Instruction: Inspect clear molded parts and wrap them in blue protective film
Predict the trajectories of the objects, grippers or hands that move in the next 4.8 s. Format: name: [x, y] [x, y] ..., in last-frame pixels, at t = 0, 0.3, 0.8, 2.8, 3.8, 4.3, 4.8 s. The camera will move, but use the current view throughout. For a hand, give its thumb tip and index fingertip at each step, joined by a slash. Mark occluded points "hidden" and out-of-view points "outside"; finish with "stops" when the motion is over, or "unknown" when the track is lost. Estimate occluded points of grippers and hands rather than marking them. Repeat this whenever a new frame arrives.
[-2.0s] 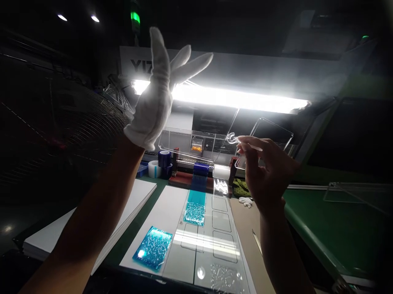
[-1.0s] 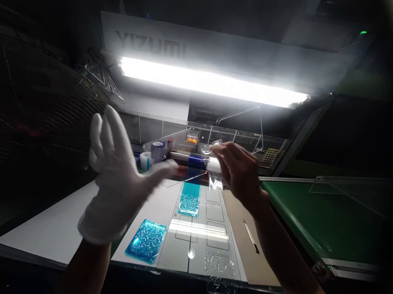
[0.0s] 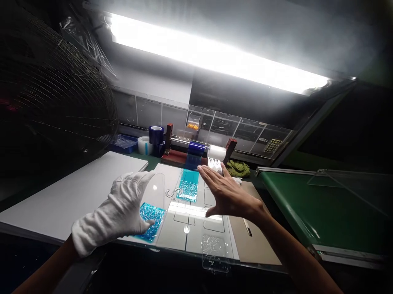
clear plastic plate: [154, 194] [154, 206] [166, 188] [187, 239] [199, 286] [207, 283] [202, 249]
clear plastic plate: [195, 194] [190, 205] [196, 190] [231, 193] stops
slim utility knife: [247, 226] [247, 226] [247, 226] [244, 222] [217, 270] [222, 276] [244, 246]
left hand: [152, 214]/[155, 171] [164, 227]/[155, 184] [157, 207]/[165, 176] [204, 221]/[198, 219] outside/[213, 226] outside/[224, 225] [211, 267]/[213, 210]
right hand: [207, 216]/[199, 166] [192, 233]/[191, 180] [206, 209]/[196, 167] [243, 209]/[245, 211] outside/[215, 273] outside/[217, 282] [236, 247]/[237, 238]

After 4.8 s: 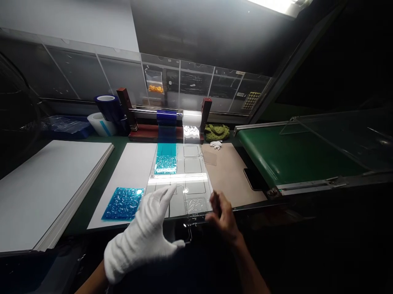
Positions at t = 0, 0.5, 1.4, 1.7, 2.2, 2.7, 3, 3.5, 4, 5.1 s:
clear plastic plate: [176, 219] [176, 213] [194, 184] stops
clear plastic plate: [210, 158] [210, 158] [210, 158] [210, 158] [210, 158] [209, 155] [210, 168] [182, 197] [163, 205] [173, 211]
slim utility knife: [217, 204] [230, 187] stops
curly clear plastic sprue: hidden hidden hidden hidden hidden [208, 150] [208, 162] [186, 192] [172, 194] [181, 200]
left hand: [178, 238]/[174, 187] [147, 196]/[185, 199] [177, 216]/[196, 215] [183, 219]/[195, 216] [198, 221]/[197, 213] [172, 210]/[192, 203] [197, 211]/[181, 186] [177, 221]/[156, 181] [167, 221]/[168, 187] [174, 226]/[179, 191]
right hand: [202, 213]/[207, 202] [201, 193]/[205, 172] [197, 190]/[195, 170] [196, 191]/[192, 173] [205, 160]/[207, 154] [207, 148]/[206, 151] [213, 160]/[211, 162] [200, 178]/[193, 182] [172, 190]/[170, 198] [180, 195]/[181, 204]

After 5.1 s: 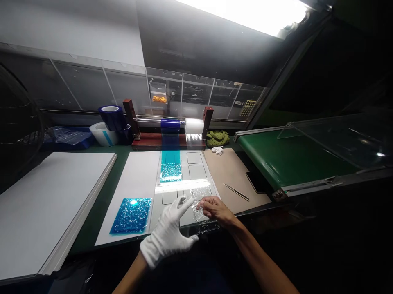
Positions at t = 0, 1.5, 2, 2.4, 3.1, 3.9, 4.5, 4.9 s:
clear plastic plate: [187, 219] [197, 205] [195, 220] [193, 248] [188, 258] [192, 232] [189, 203] [205, 193]
slim utility knife: [237, 192] [236, 192] [221, 200] [206, 237] [201, 251] [237, 227] [240, 190] [240, 190]
left hand: [194, 234]/[195, 198] [211, 207]/[209, 198] [201, 237]/[193, 191] [197, 272]/[194, 204] outside/[194, 210] [193, 259]/[194, 198] [199, 209]/[181, 185] [202, 188]/[193, 178]
right hand: [197, 202]/[198, 211] [233, 187]/[234, 186] [222, 193]/[217, 201] outside/[208, 246] outside/[206, 268] [226, 224]/[235, 222] [218, 203]/[224, 181] [206, 211]/[210, 184]

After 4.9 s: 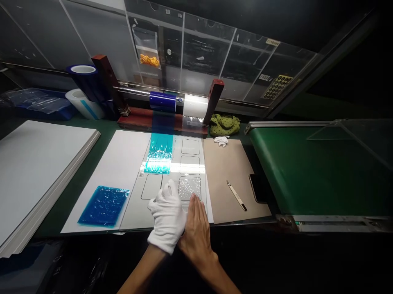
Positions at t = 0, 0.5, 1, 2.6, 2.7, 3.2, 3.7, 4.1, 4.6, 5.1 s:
clear plastic plate: [185, 204] [191, 165] stops
plate covered in blue film: [158, 162] [158, 162] [158, 162] [157, 171] [157, 172] [163, 201] [148, 215] stops
slim utility knife: [236, 195] [236, 195] [236, 195] [236, 195] [236, 195] [236, 195] [236, 195] [236, 195] [237, 194] [198, 202]
blue film roll on spindle: [163, 101] [163, 101] [163, 101] [163, 102] [163, 102] [169, 102] stops
left hand: [182, 199]/[174, 182] [176, 218]/[154, 204] [176, 216]/[156, 206] [146, 172]/[147, 171] [147, 175]/[147, 174] [151, 215]/[148, 218] [130, 238]/[130, 241] [128, 248]/[125, 258] [163, 228]/[163, 227] [165, 219]/[175, 208]
right hand: [181, 227]/[192, 197] [199, 179]/[200, 157] [196, 175]/[195, 154] [162, 177]/[165, 180] [162, 183]/[165, 188] [170, 226]/[174, 232] [148, 244]/[153, 251] [162, 265]/[165, 266] [234, 191]/[233, 191] [190, 203]/[188, 206]

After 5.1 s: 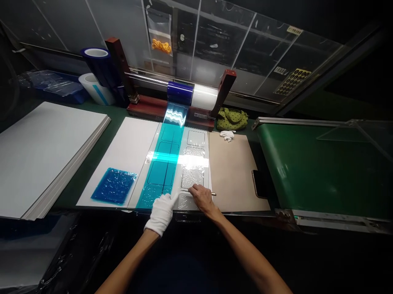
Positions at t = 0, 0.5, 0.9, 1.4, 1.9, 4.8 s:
slim utility knife: [200, 191] [203, 191] [219, 196] [218, 194] [206, 191] [201, 169]
left hand: [169, 202]/[178, 194] [175, 208]/[177, 198] [179, 219]/[183, 207] [175, 220]/[184, 212] [174, 225]/[186, 218] [185, 179]/[183, 171]
right hand: [193, 191]/[190, 193] [198, 191]/[197, 195] [214, 195]/[211, 197] [210, 192]/[209, 195] [199, 192]/[199, 195] [193, 166]/[193, 170]

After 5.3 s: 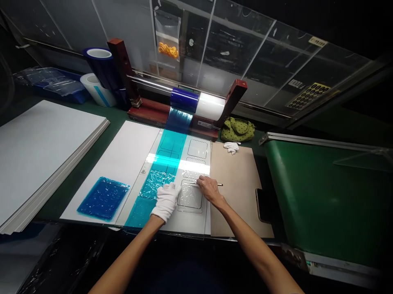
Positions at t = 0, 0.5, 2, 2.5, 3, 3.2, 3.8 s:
clear plastic plate: [190, 197] [190, 197] [190, 197] [179, 172] [170, 151] [170, 152] [173, 156]
slim utility knife: [206, 183] [221, 189] [220, 218] [221, 219] [213, 237] [210, 240] [180, 211]
right hand: [201, 182]/[200, 187] [215, 186]/[214, 190] [214, 216]/[212, 215] [217, 218]/[214, 219] [211, 235]/[208, 234] [209, 240]/[207, 241] [181, 212]/[172, 202]

